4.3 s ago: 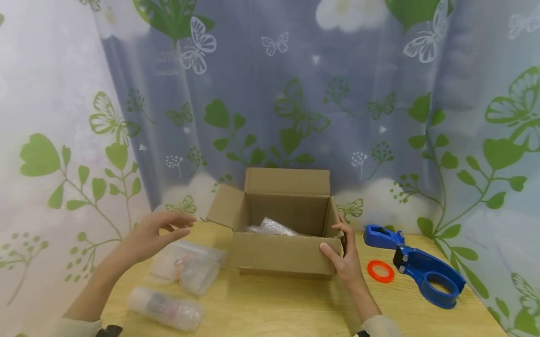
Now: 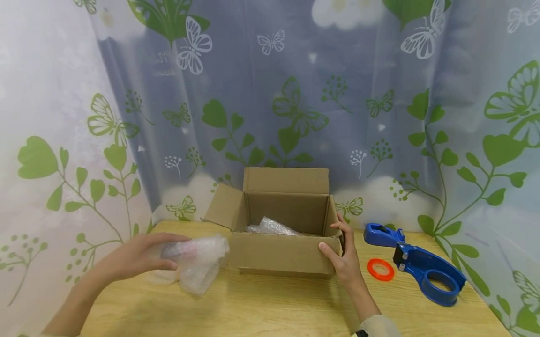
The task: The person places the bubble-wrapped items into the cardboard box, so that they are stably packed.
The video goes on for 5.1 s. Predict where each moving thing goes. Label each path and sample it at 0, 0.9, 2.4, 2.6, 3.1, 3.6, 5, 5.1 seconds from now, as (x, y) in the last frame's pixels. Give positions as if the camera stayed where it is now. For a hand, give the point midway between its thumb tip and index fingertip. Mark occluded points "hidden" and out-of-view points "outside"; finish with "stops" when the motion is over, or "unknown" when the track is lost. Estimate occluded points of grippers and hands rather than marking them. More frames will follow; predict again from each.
bubble-wrapped bottle with dark and pink label: (194, 250) (226, 209) (287, 197) (289, 198) (293, 207) (294, 215) (287, 220) (287, 220)
left hand: (189, 248) (218, 208) (282, 195) (284, 197) (289, 205) (291, 213) (286, 204) (285, 203)

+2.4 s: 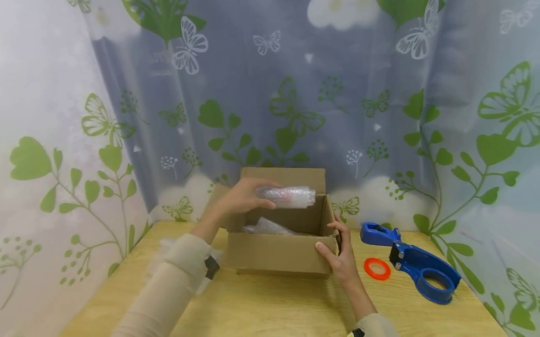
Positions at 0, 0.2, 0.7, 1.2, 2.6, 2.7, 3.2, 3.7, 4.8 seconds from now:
bubble-wrapped bottle with dark and pink label: (284, 198) (285, 198) (289, 207) (291, 215) (284, 220) stops
left hand: (279, 195) (281, 197) (285, 205) (287, 213) (282, 204) (282, 203) (275, 195) (247, 190) (186, 238)

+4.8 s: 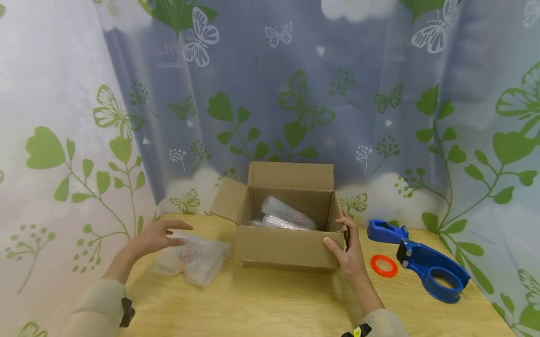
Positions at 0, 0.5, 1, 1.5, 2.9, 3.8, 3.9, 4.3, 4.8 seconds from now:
wide bubble-wrapped item with orange markings: (190, 262) (192, 260) (194, 261) (193, 262) (190, 236) (229, 200) (236, 196) (260, 182) (285, 190)
left hand: (194, 231) (195, 252) (198, 257) (201, 260) (188, 233) (224, 197) (232, 192) (255, 180) (282, 186)

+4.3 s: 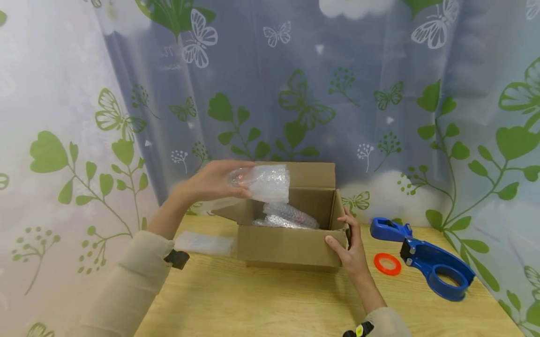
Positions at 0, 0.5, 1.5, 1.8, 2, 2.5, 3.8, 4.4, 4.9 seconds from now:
wide bubble-wrapped item with orange markings: (259, 182) (285, 189) (297, 215) (297, 220) (297, 219) (296, 220) (287, 222) stops
left hand: (255, 179) (282, 186) (295, 212) (295, 211) (296, 212) (295, 211) (213, 191) (214, 228) (213, 242)

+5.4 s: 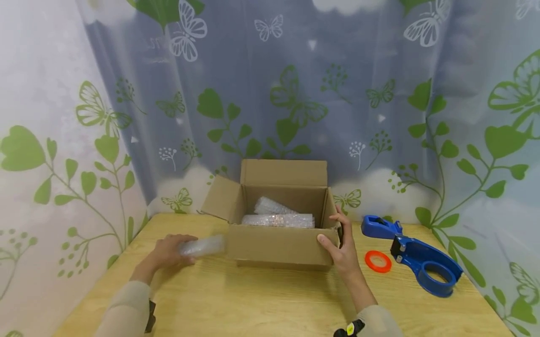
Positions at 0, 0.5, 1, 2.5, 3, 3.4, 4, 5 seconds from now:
slim white bubble-wrapped item: (197, 247) (185, 247) (175, 234) (196, 172) (262, 185) (289, 199) (290, 207) (285, 209)
left hand: (201, 247) (189, 246) (179, 231) (198, 174) (257, 183) (283, 194) (286, 204) (284, 201)

